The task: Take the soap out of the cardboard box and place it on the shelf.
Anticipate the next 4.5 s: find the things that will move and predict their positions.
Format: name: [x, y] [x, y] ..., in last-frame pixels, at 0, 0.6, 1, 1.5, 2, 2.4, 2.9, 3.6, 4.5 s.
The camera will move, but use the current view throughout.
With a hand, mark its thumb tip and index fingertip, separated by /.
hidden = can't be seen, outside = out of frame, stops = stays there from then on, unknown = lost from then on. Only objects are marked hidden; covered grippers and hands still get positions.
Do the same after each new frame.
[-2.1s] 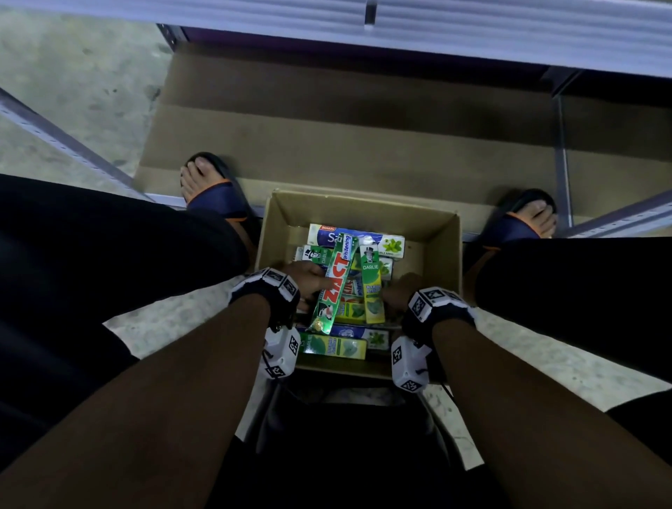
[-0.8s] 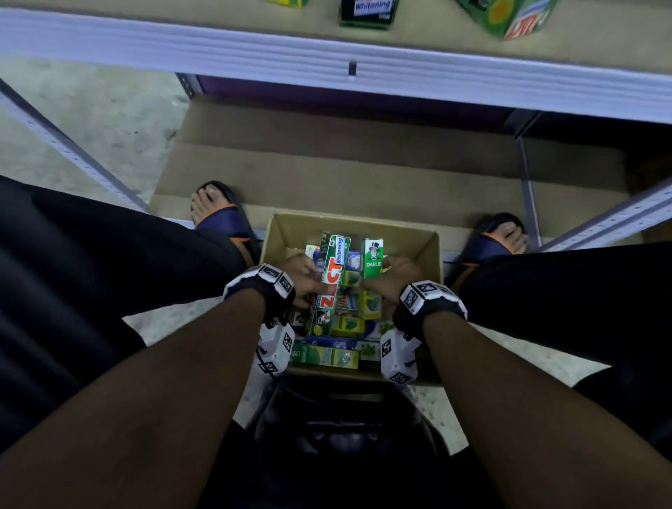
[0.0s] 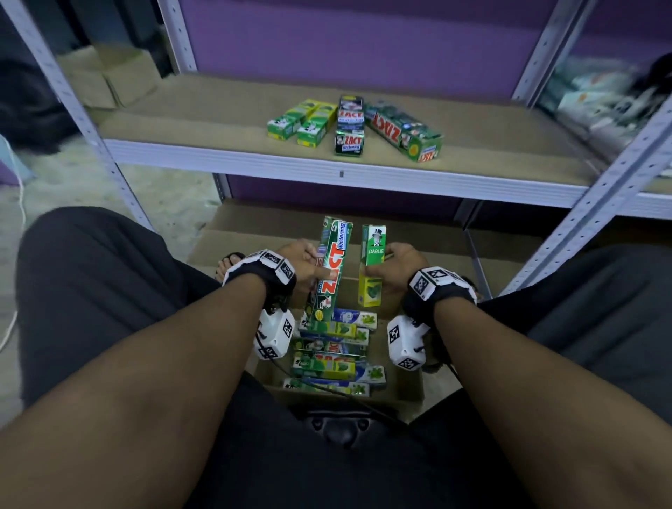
green Zact toothpaste box: [329, 270] [320, 140] [314, 107] [321, 89] [322, 84] [314, 85] [314, 85] [314, 85] hidden
green and yellow Darlie toothpaste box: [372, 265] [396, 145] [390, 113] [373, 123] stops
left hand: [339, 274]/[319, 260] [337, 139]/[303, 137] [325, 93]/[306, 76] [331, 91]/[321, 80] [330, 109]/[317, 89] [333, 116]/[320, 95] [340, 160]/[335, 145] [322, 261]/[319, 265] [322, 321]/[318, 317]
right hand: [358, 271]/[371, 262] [379, 150]/[388, 149] [375, 114]/[392, 112] [357, 121]/[376, 113] [381, 112]/[387, 110] [398, 113]/[389, 111] [392, 173]/[383, 158] [375, 272]/[368, 269] [358, 320]/[370, 306]

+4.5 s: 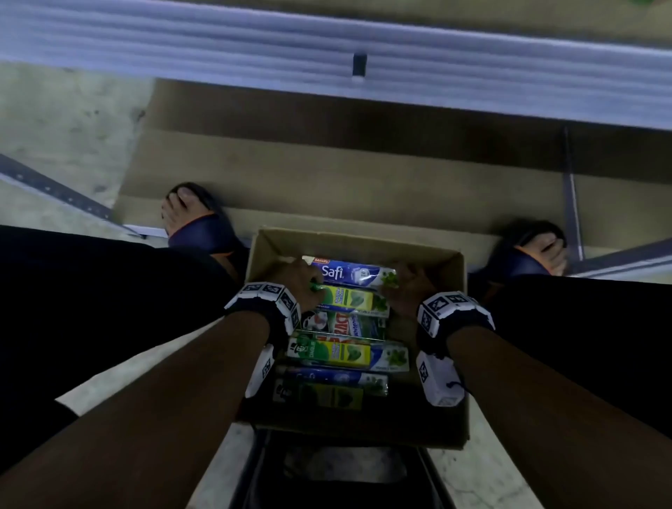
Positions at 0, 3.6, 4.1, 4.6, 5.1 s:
green and yellow Darlie toothpaste box: [341, 298] hidden hidden [320, 315] [324, 309]
blue and white Safi toothpaste box: [350, 274] [369, 319] [368, 317] [375, 315] [389, 313]
right hand: [378, 285]/[396, 257] [372, 320]/[394, 329] [348, 316]/[373, 313] [364, 327]/[378, 329] [385, 332]/[389, 318]

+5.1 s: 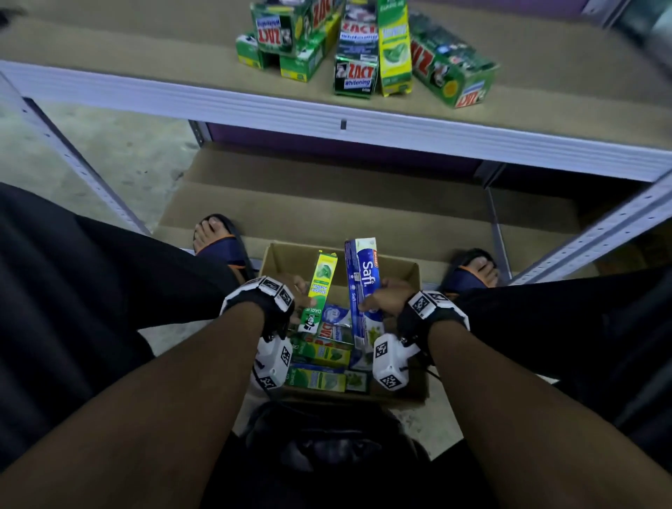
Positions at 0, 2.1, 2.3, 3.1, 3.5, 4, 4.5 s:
green and yellow Darlie toothpaste box: [317, 293] hidden [357, 21] stops
blue and white Safi toothpaste box: [364, 294] [431, 23] [433, 23] outside stops
right hand: [362, 310]/[365, 305] [411, 6]/[436, 10] outside/[436, 10] [444, 57]/[433, 46] [409, 142]/[405, 128] [372, 238]/[371, 239] [359, 306]/[363, 307]

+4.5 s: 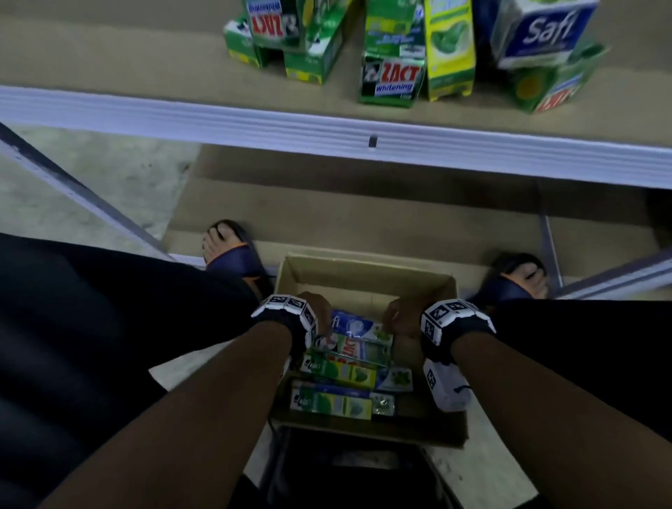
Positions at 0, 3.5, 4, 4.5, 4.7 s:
green Zact toothpaste box: [351, 348] hidden hidden [331, 335] [331, 329]
blue and white Safi toothpaste box: [354, 326] [369, 352] [372, 351] [376, 338] [381, 332]
right hand: [386, 324]/[390, 322] [353, 352]/[369, 345] [354, 356]/[370, 356] [372, 358]/[380, 355] [376, 355]/[380, 342]

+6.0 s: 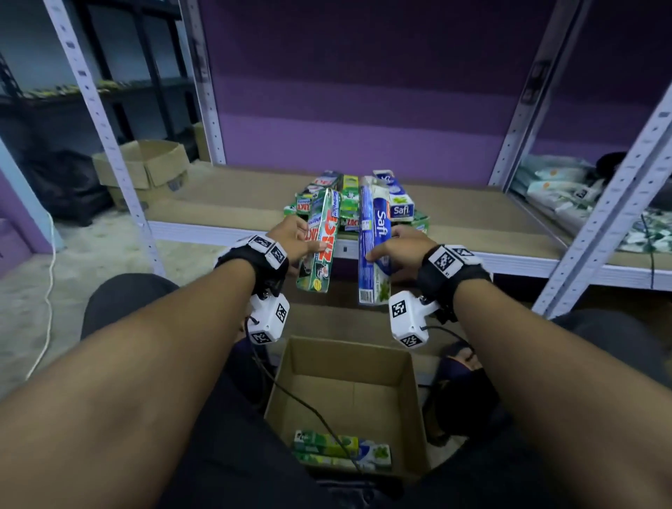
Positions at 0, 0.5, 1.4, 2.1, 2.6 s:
green Zact toothpaste box: [318, 240] [304, 166] [298, 192] [290, 188] hidden
blue and white Safi toothpaste box: [375, 245] [366, 170] [356, 184] [356, 175] [356, 175]
left hand: [328, 244]/[310, 232] [307, 155]/[299, 147] [294, 181]/[293, 182] [318, 161]/[313, 158] [336, 201]/[330, 205]
right hand: [364, 259]/[377, 249] [351, 169]/[365, 172] [335, 171]/[353, 161] [379, 164]/[365, 161] [386, 219]/[376, 217]

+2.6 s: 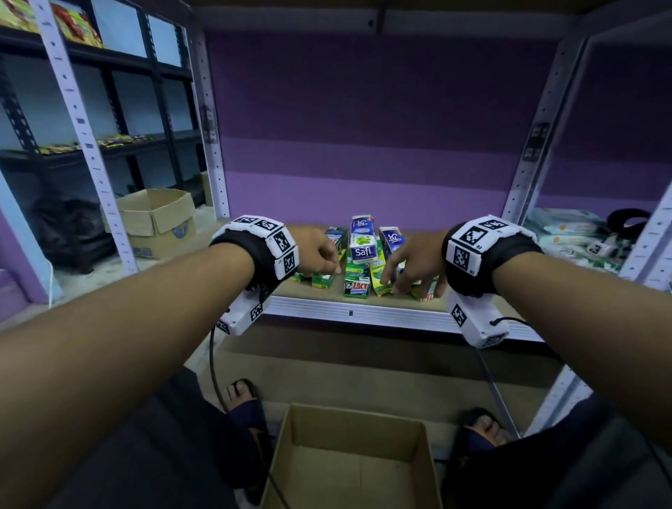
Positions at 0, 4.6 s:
left hand: [341, 267]/[335, 271] outside
right hand: [396, 287]/[384, 284] outside/[381, 504]

